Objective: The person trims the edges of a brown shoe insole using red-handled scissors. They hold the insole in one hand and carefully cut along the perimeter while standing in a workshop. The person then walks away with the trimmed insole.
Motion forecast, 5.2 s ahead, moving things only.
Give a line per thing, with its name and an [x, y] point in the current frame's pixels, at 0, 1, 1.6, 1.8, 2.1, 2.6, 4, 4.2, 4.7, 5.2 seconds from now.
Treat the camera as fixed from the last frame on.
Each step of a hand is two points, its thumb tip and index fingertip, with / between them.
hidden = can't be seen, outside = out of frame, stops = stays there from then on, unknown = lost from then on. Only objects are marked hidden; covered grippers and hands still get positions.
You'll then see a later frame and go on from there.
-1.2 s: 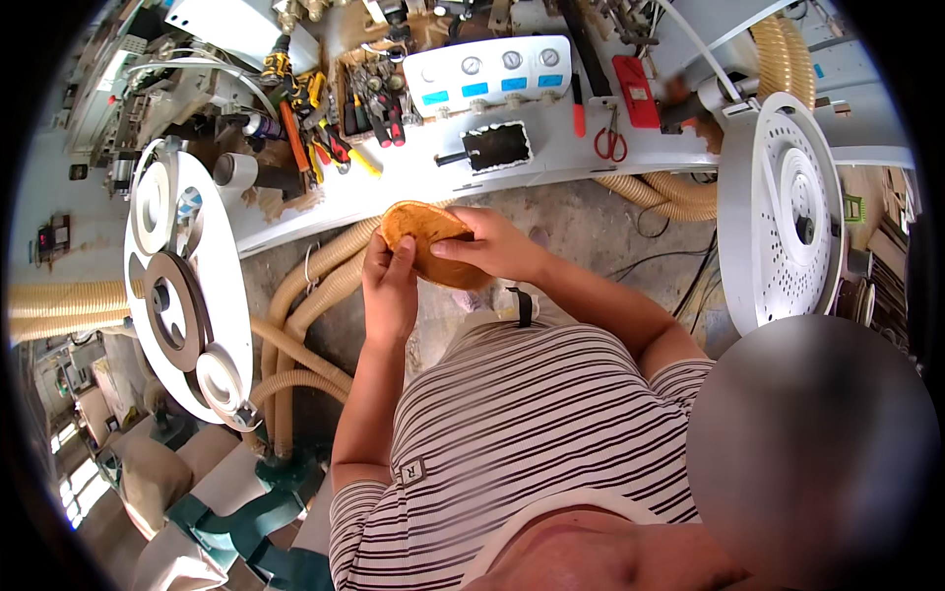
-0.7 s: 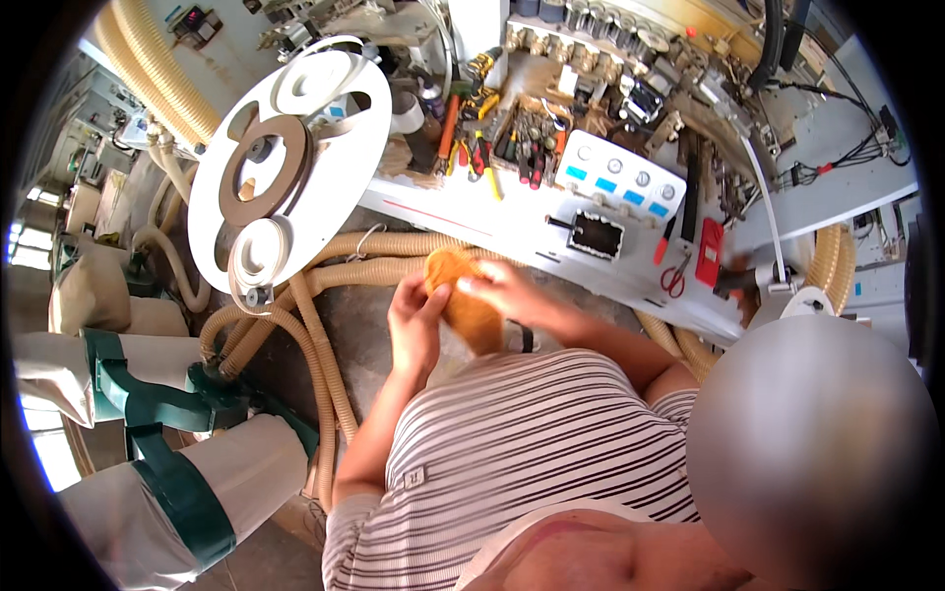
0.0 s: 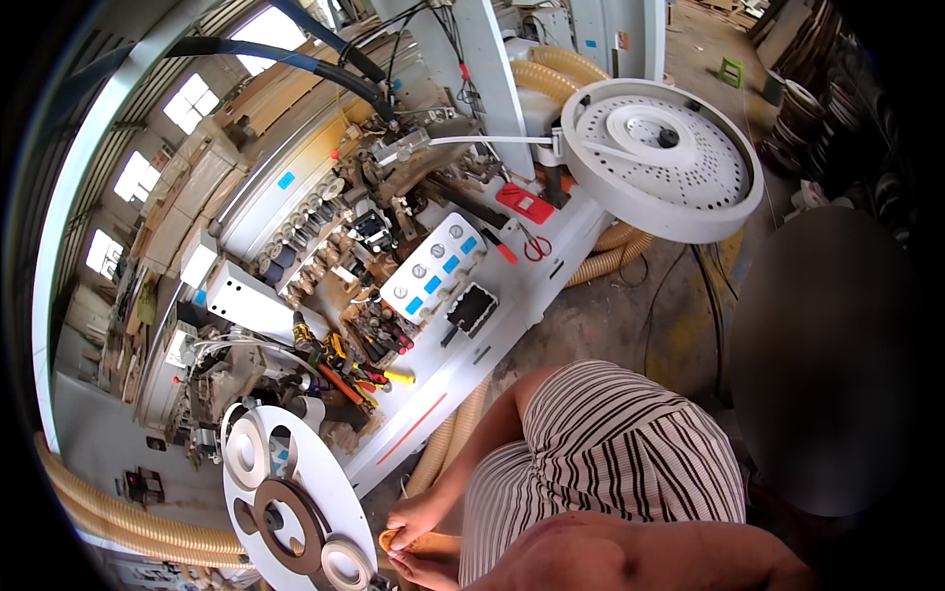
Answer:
brown shoe insole: [425, 545] [434, 574] outside outside outside outside outside outside outside outside
left hand: [418, 515]/[414, 511] [462, 573]/[461, 568] outside outside outside outside outside outside outside outside
right hand: [401, 550]/[409, 536] [404, 574]/[405, 573] outside outside outside outside outside outside outside outside

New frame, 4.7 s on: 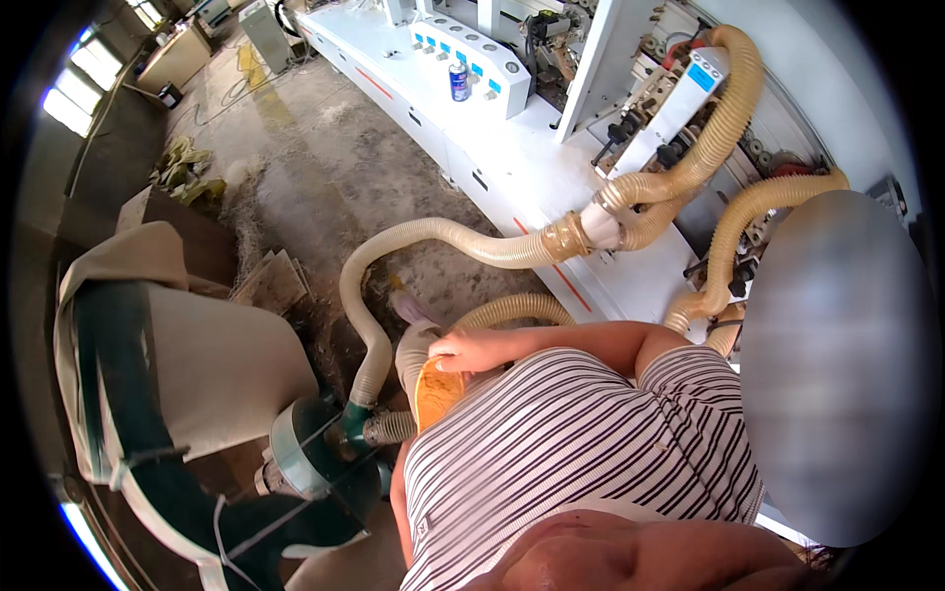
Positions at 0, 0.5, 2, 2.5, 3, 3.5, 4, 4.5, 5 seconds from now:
brown shoe insole: [437, 396] [289, 213] [209, 75] [184, 84] [182, 71] [183, 61] [187, 46] [211, 22] [224, 10]
left hand: [422, 429]/[431, 428] [276, 232]/[285, 244] [203, 81]/[204, 86] [180, 87]/[183, 90] [177, 76]/[179, 79] [177, 64]/[178, 68] [182, 49]/[184, 51] [206, 25]/[207, 27] [220, 14]/[221, 15]
right hand: [436, 367]/[439, 366] [291, 186]/[300, 190] [215, 62]/[216, 65] [184, 66]/[182, 66] [254, 71]/[254, 72] [219, 61]/[221, 61] [225, 52]/[228, 52] [242, 39]/[243, 39] [250, 15]/[251, 15]

